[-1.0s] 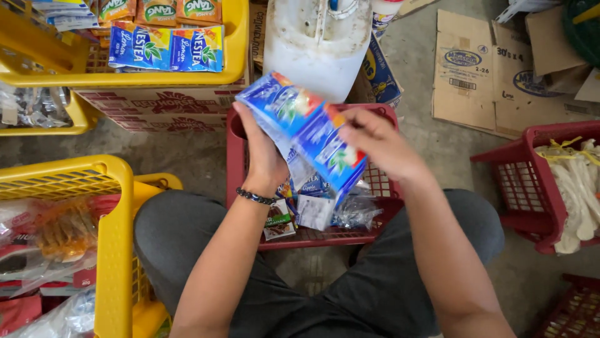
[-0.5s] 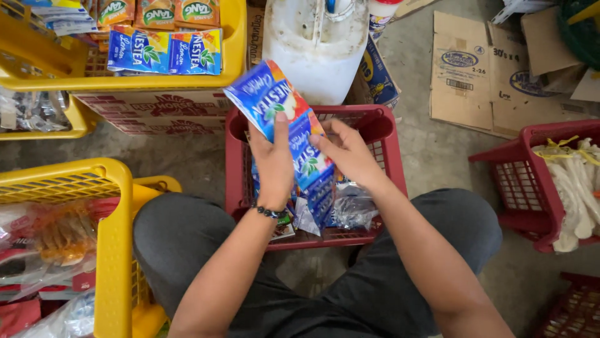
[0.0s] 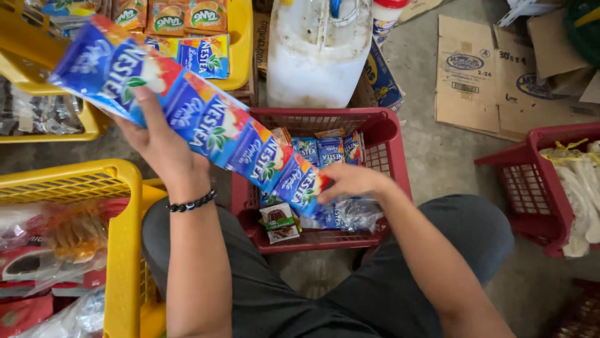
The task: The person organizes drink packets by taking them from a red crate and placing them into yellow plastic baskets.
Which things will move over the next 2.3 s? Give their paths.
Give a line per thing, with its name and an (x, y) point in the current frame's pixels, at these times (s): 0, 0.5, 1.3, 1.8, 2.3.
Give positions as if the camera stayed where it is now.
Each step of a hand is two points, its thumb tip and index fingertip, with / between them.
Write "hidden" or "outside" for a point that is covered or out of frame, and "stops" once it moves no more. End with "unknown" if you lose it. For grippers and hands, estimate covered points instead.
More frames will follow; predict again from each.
strip of blue Nestea apple drink packets: (199, 116) (301, 126) (341, 136) (351, 141) (290, 119)
left hand: (140, 89)/(126, 75) (270, 102)/(268, 89) (312, 125)/(328, 116) (355, 151)/(334, 119) (278, 110)/(265, 95)
right hand: (321, 203)/(316, 194) (352, 176)/(343, 135) (358, 114)/(363, 96) (362, 110)/(364, 96) (319, 155)/(315, 132)

